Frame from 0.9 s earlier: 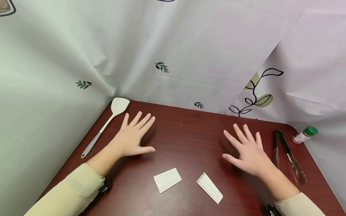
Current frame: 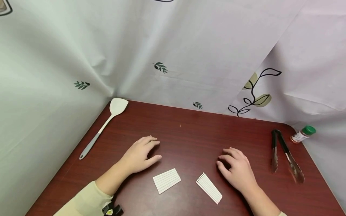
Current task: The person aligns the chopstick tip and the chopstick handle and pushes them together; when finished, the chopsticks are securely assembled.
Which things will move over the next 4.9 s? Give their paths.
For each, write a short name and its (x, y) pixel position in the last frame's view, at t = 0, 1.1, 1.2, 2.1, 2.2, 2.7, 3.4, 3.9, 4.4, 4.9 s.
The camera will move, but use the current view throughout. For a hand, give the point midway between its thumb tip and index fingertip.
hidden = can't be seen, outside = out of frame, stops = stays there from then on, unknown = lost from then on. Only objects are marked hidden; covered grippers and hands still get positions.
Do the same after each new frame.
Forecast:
white chopstick handle: (164, 173) (164, 173) (165, 172) (164, 173) (164, 173) (167, 170) (172, 176) (174, 178) (176, 180) (177, 181)
white chopstick tip: (213, 184) (213, 184) (207, 178) (209, 181) (210, 181) (205, 174) (186, 179) (186, 181) stops
left hand: (157, 151) (167, 176) (166, 177) (166, 177) (166, 176) (168, 173) (173, 180) (174, 182) (175, 184) (176, 187)
right hand: (218, 162) (204, 180) (203, 181) (204, 183) (204, 181) (201, 175) (182, 181) (182, 182) (181, 183) (180, 185)

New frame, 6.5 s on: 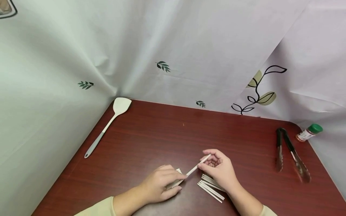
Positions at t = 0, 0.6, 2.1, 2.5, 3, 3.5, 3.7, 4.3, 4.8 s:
white chopstick handle: (187, 175) (181, 178) (163, 150) (160, 147) (156, 144) (154, 142) stops
white chopstick tip: (203, 161) (187, 149) (166, 133) (163, 131) (160, 128) stops
left hand: (182, 186) (181, 184) (162, 156) (159, 153) (155, 149) (153, 146) stops
right hand: (200, 161) (184, 144) (162, 132) (159, 130) (156, 127) unknown

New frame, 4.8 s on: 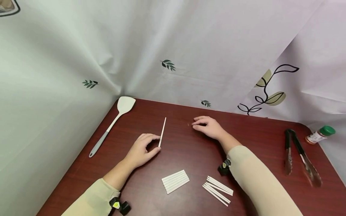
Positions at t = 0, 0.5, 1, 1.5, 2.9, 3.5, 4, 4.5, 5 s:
white chopstick handle: (174, 176) (174, 176) (174, 176) (174, 176) (177, 172) (179, 172) (183, 176) (189, 183) (191, 188)
white chopstick tip: (221, 183) (221, 183) (221, 183) (213, 179) (222, 174) (223, 176) (215, 178) (203, 188) (200, 190)
left hand: (157, 145) (166, 157) (174, 169) (175, 174) (175, 175) (178, 173) (181, 179) (186, 187) (188, 192)
right hand: (191, 126) (211, 146) (213, 171) (209, 181) (212, 176) (213, 176) (208, 180) (200, 191) (198, 194)

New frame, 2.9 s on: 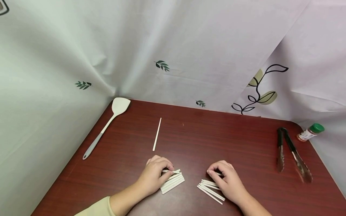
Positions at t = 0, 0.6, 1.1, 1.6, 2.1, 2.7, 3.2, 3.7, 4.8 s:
white chopstick handle: (171, 172) (174, 171) (177, 175) (184, 183) (186, 187) (188, 188) (188, 188) (189, 174) (173, 151)
white chopstick tip: (216, 173) (218, 174) (209, 177) (197, 187) (195, 189) (195, 189) (194, 189) (209, 164) (179, 133)
left hand: (170, 174) (173, 173) (176, 178) (181, 186) (183, 192) (184, 193) (185, 194) (183, 184) (171, 159)
right hand: (207, 175) (208, 175) (202, 179) (194, 190) (193, 193) (192, 192) (191, 192) (203, 166) (176, 132)

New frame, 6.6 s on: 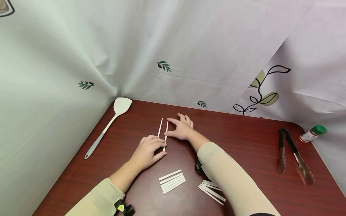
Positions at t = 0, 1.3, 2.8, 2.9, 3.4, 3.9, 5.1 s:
white chopstick handle: (170, 175) (170, 175) (176, 175) (176, 175) (176, 174) (179, 172) (190, 181)
white chopstick tip: (214, 184) (214, 184) (214, 185) (214, 185) (214, 182) (209, 167) (194, 178)
left hand: (164, 151) (172, 165) (175, 177) (175, 177) (175, 176) (177, 173) (183, 181)
right hand: (163, 126) (213, 133) (206, 189) (206, 189) (207, 184) (205, 170) (192, 181)

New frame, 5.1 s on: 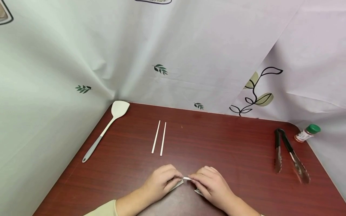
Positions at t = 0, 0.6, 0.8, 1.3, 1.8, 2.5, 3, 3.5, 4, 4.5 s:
white chopstick handle: (181, 178) (182, 179) (183, 180) (184, 180) (185, 182) (182, 173) (183, 164) (179, 162) (175, 159) (171, 152)
white chopstick tip: (191, 179) (191, 180) (190, 181) (191, 181) (192, 183) (204, 171) (205, 153) (189, 142) (179, 139) (172, 134)
left hand: (180, 182) (180, 185) (181, 184) (182, 186) (183, 187) (180, 178) (176, 173) (176, 171) (173, 168) (169, 161)
right hand: (189, 182) (188, 183) (188, 184) (188, 185) (188, 186) (197, 174) (205, 151) (189, 138) (176, 140) (169, 134)

